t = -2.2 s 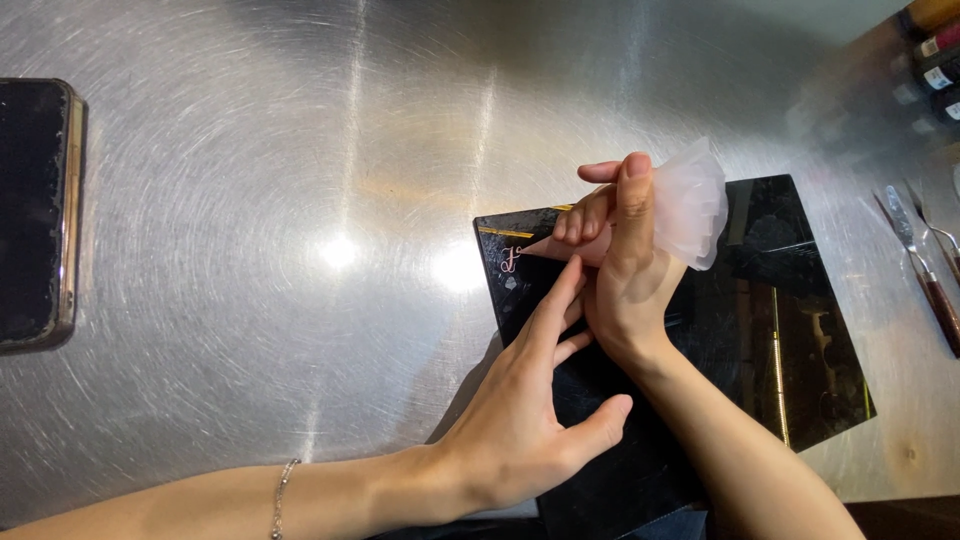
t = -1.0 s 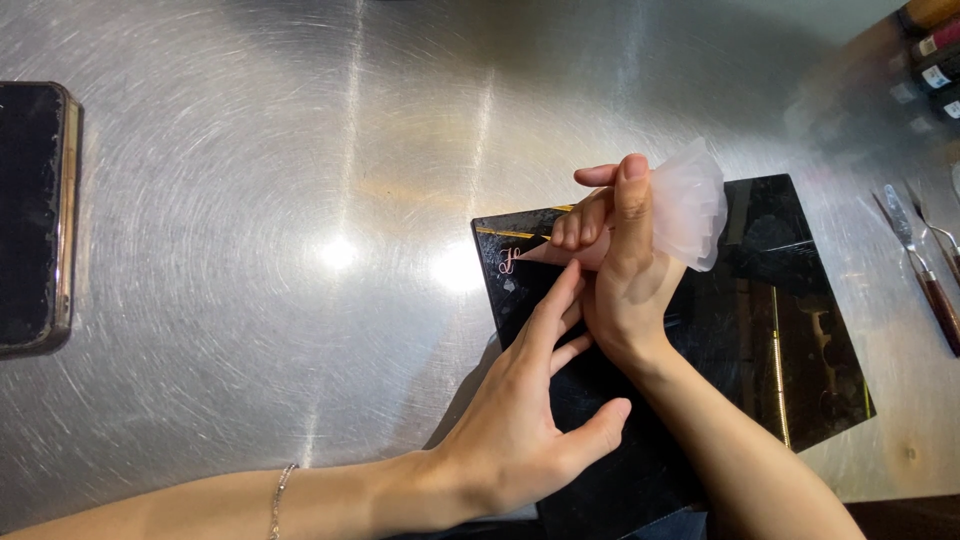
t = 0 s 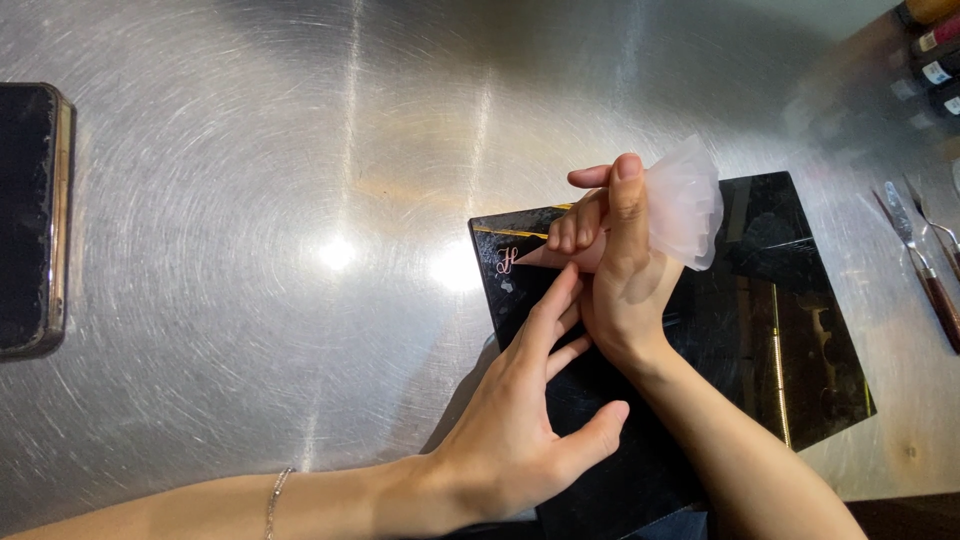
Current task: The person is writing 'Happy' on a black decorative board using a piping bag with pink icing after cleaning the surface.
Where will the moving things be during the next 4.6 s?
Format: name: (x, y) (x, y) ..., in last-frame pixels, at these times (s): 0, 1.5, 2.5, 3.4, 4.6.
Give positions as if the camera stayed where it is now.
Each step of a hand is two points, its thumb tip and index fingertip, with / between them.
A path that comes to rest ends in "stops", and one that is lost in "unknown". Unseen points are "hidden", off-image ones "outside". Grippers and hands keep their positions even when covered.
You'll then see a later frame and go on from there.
piping bag with pink icing: (636, 224) (639, 223) (716, 214) (654, 222) (645, 224)
left hand: (620, 410)/(571, 264) (620, 414)/(574, 266) (622, 411)/(610, 287) (629, 407)/(583, 261) (625, 412)/(577, 259)
right hand: (633, 163)/(579, 185) (634, 164)/(579, 186) (742, 146)/(672, 153) (654, 167)/(602, 180) (645, 164)/(593, 177)

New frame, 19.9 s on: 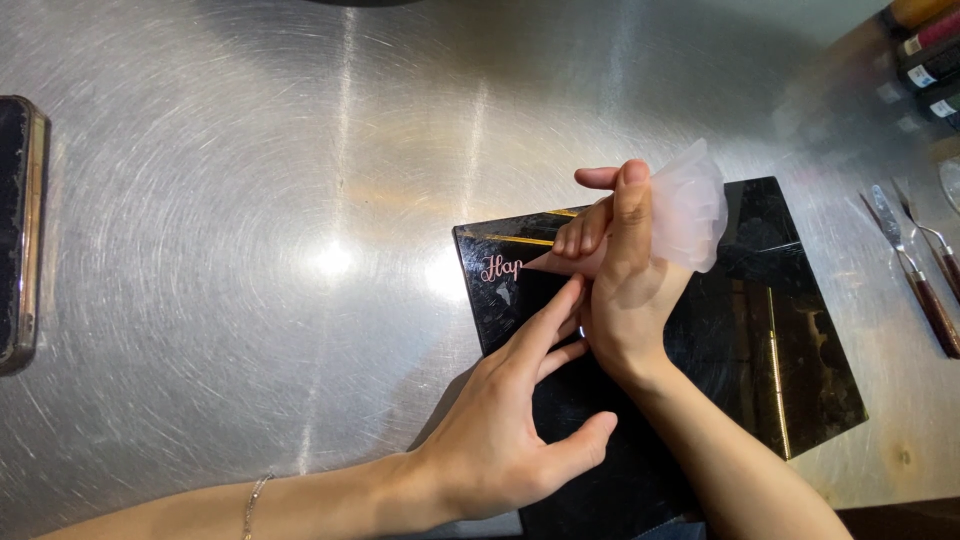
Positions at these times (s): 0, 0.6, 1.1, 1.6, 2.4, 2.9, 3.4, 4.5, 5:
piping bag with pink icing: (642, 229) (641, 231) (639, 230) (660, 238) (689, 217) (645, 236) stops
glossy black decorative board: (655, 345) (655, 345) (655, 345) (655, 345) (662, 372) (652, 350) stops
left hand: (609, 423)/(576, 275) (610, 425)/(575, 277) (607, 424)/(572, 279) (604, 425)/(588, 293) (618, 437)/(608, 340) (616, 425)/(574, 263) (608, 419)/(565, 260) stops
right hand: (639, 169)/(581, 181) (638, 170)/(580, 186) (638, 170)/(578, 184) (668, 176)/(604, 178) (699, 142)/(644, 143) (656, 176)/(597, 186) stops

